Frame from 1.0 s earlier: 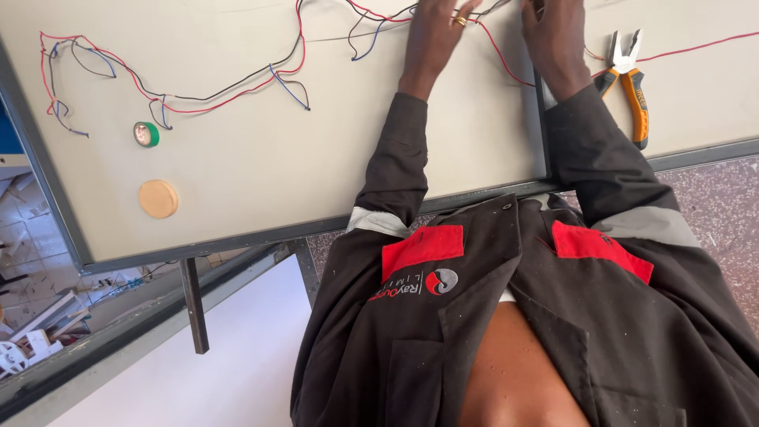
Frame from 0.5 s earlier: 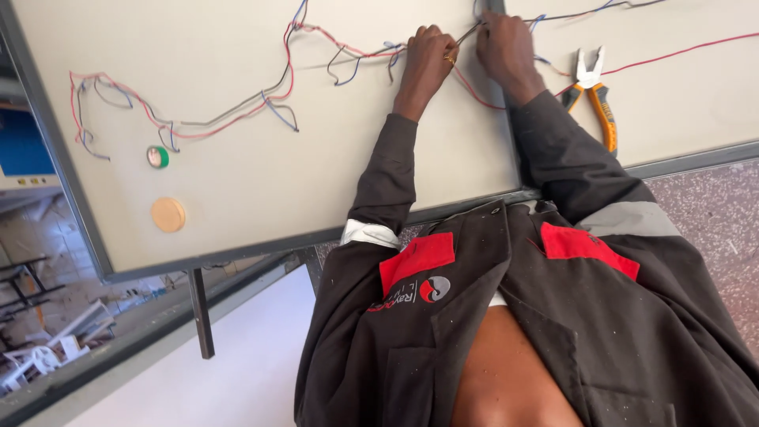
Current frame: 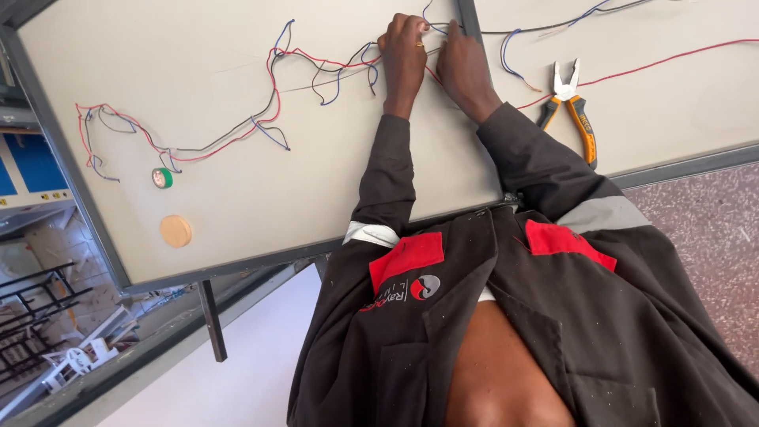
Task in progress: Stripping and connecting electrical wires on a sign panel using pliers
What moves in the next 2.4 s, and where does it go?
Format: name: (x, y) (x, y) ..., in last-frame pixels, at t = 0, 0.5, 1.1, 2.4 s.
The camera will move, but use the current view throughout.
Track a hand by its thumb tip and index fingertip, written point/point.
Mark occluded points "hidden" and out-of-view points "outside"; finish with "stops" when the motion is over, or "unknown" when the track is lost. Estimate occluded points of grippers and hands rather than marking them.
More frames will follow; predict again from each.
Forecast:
left hand: (416, 37)/(429, 29) (419, 26)/(427, 27) (425, 25)/(431, 27) (443, 24)/(447, 24)
right hand: (447, 42)/(455, 15) (439, 48)/(451, 48) (437, 56)/(447, 67) (451, 17)/(469, 23)

